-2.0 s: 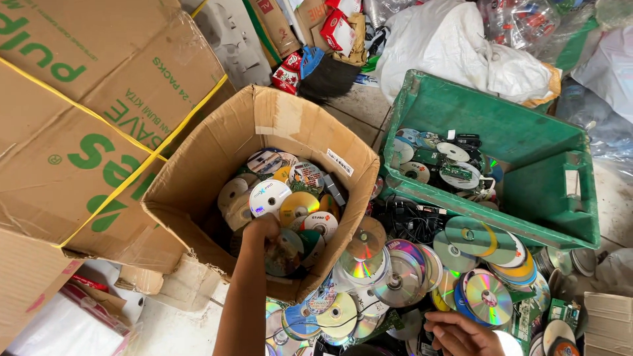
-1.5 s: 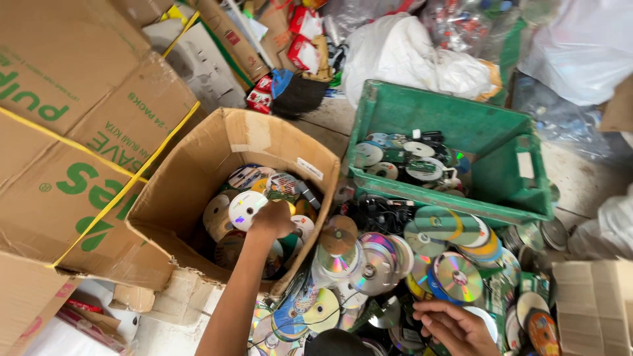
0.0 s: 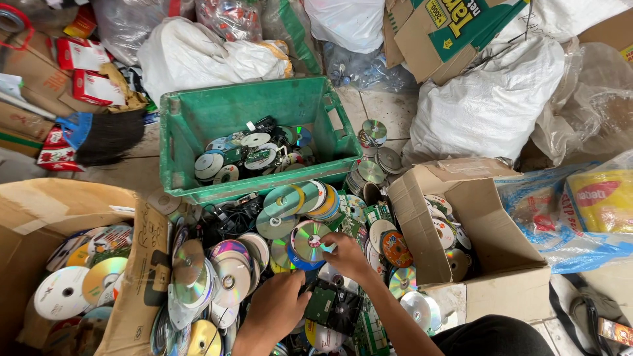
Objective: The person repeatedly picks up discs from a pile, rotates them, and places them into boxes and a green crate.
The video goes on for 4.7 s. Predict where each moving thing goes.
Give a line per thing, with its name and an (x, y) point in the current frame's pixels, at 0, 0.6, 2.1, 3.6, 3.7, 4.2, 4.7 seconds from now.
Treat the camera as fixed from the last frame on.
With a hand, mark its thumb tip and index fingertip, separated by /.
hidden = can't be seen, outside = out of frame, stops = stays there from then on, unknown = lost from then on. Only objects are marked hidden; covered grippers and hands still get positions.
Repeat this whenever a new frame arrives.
yellow CD-R disc: (313, 240) (309, 244) (329, 295) (321, 278) (319, 276) (312, 265) (311, 265)
left hand: (310, 294)/(296, 295) (299, 296)/(289, 282) (301, 299)/(305, 304) (285, 296)/(280, 269) (285, 296)/(277, 271) (288, 299)/(275, 283) (294, 302)/(276, 272)
right hand: (324, 253)/(319, 243) (306, 270)/(313, 219) (362, 284)/(351, 250) (363, 277)/(360, 247) (361, 278)/(355, 247) (351, 285)/(341, 270) (348, 286)/(337, 272)

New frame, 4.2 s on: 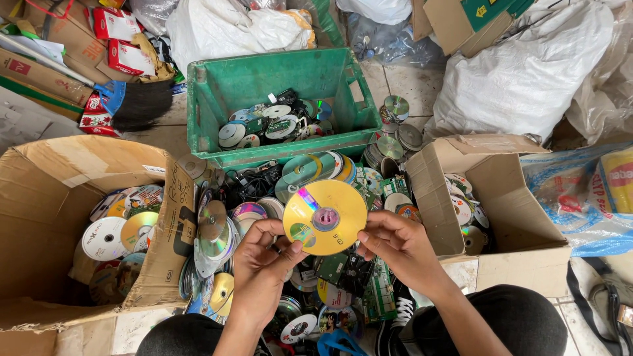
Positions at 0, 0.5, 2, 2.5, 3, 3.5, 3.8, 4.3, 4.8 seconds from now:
yellow CD-R disc: (325, 218) (324, 218) (296, 126) (292, 135) (290, 128) stops
left hand: (302, 246)/(290, 232) (307, 250)/(291, 223) (298, 210)/(296, 201) (297, 244)/(290, 229) (281, 203)/(285, 198) (302, 197)/(307, 190) (299, 198)/(305, 192) (283, 206)/(292, 196) (298, 202)/(307, 194)
right hand: (362, 237)/(353, 224) (359, 238)/(349, 226) (312, 128)/(309, 123) (304, 137)/(310, 131) (301, 137)/(300, 144) (318, 177)/(319, 184) (341, 200)/(335, 196) (344, 207)/(336, 201) (342, 199)/(332, 195)

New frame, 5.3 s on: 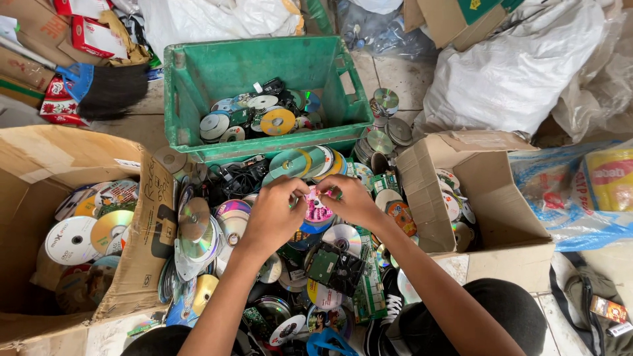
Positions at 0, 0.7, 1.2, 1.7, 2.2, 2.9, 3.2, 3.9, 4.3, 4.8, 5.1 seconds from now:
pink DCS printed disc: (316, 206) (312, 212) (303, 187) (306, 185) (317, 215) (322, 208) (319, 208) (307, 188) (309, 184) stops
left hand: (302, 200)/(310, 194) (298, 185)/(305, 183) (294, 190)/(287, 182) (297, 190)/(287, 168) (319, 227)/(301, 175) (319, 247)/(302, 172) (317, 244)/(297, 171) (307, 230)/(281, 154) (303, 222)/(278, 152) (284, 192)/(274, 161) (293, 192)/(280, 163)
right hand: (321, 196)/(315, 190) (317, 237)/(312, 191) (311, 215)/(303, 167) (306, 218)/(315, 146) (354, 209)/(344, 181) (358, 202)/(352, 175) (357, 202)/(349, 176) (346, 188)/(339, 160) (347, 185)/(341, 158) (351, 181)/(345, 156) (350, 181)/(347, 160)

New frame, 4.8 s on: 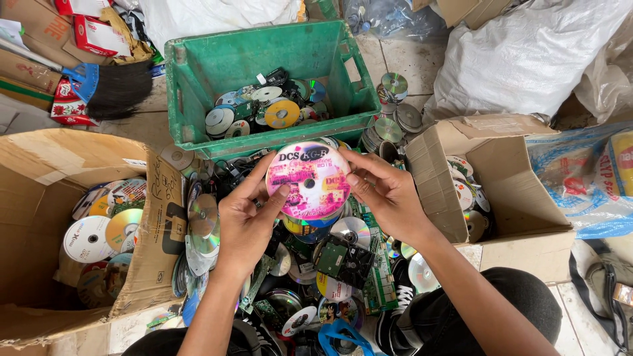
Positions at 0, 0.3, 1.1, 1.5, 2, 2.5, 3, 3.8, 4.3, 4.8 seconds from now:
pink DCS printed disc: (309, 182) (311, 183) (304, 187) (249, 195) (114, 238) (131, 241) (111, 256) stops
left hand: (282, 189)/(271, 158) (292, 190)/(277, 160) (284, 192)/(269, 166) (221, 198)/(219, 177) (79, 245)/(88, 221) (110, 235)/(112, 230) (104, 231)/(115, 228) (320, 270)/(313, 265) (307, 231)/(305, 220) (302, 242)/(302, 228)
right hand: (350, 177)/(343, 150) (350, 176)/(345, 155) (340, 181)/(334, 155) (289, 202)/(280, 161) (183, 240)/(177, 233) (149, 283)/(151, 283) (203, 283)/(198, 281) (313, 226)/(315, 230) (306, 190)/(302, 181) (301, 192)/(301, 178)

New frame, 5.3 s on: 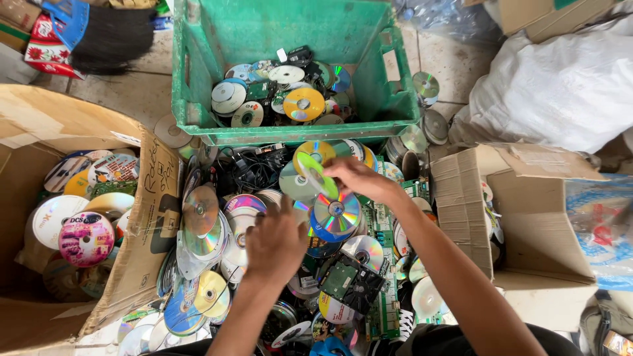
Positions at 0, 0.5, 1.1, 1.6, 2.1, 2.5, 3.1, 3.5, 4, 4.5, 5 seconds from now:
lime green and white HP disc: (316, 175) (368, 278) (367, 317) (361, 314) (364, 298) (364, 309) (361, 284) (355, 286) (360, 277) (363, 305) (363, 307)
left hand: (302, 223)/(287, 203) (336, 267)/(331, 231) (351, 315)/(341, 263) (348, 297)/(350, 265) (345, 299)/(337, 256) (354, 296)/(352, 260) (353, 286)/(344, 247) (345, 277)/(338, 247) (343, 274)/(332, 242) (346, 280)/(337, 246) (355, 281)/(343, 248)
right hand: (324, 171)/(320, 174) (405, 263)/(382, 274) (382, 335)/(371, 317) (389, 298)/(382, 294) (376, 322)/(365, 285) (387, 297)/(386, 295) (386, 292)/(381, 283) (383, 293)/(374, 281) (377, 298)/(376, 254) (372, 353)/(382, 241) outside/(385, 238)

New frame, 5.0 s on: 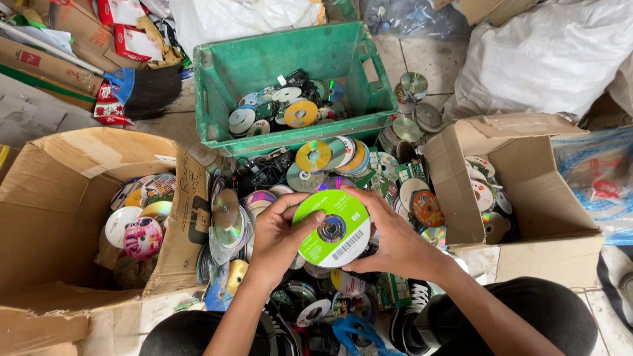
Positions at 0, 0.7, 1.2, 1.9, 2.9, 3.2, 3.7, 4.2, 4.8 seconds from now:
lime green and white HP disc: (330, 228) (324, 228) (328, 219) (312, 201) (298, 99) (296, 113) (310, 116) (310, 116) hidden
left hand: (326, 214)/(318, 195) (324, 220)/(315, 199) (325, 219)/(316, 192) (313, 207)/(301, 181) (302, 193)/(297, 178) (291, 206)/(290, 197) (283, 193)/(286, 187) (289, 205)/(291, 191) (308, 227)/(313, 218)
right hand: (345, 269)/(344, 180) (343, 269)/(341, 183) (339, 269)/(342, 176) (349, 203)/(346, 184) (324, 110)/(321, 108) (319, 124)/(318, 120) (314, 113)/(315, 114) (327, 177)/(329, 186) (349, 227)/(349, 243)

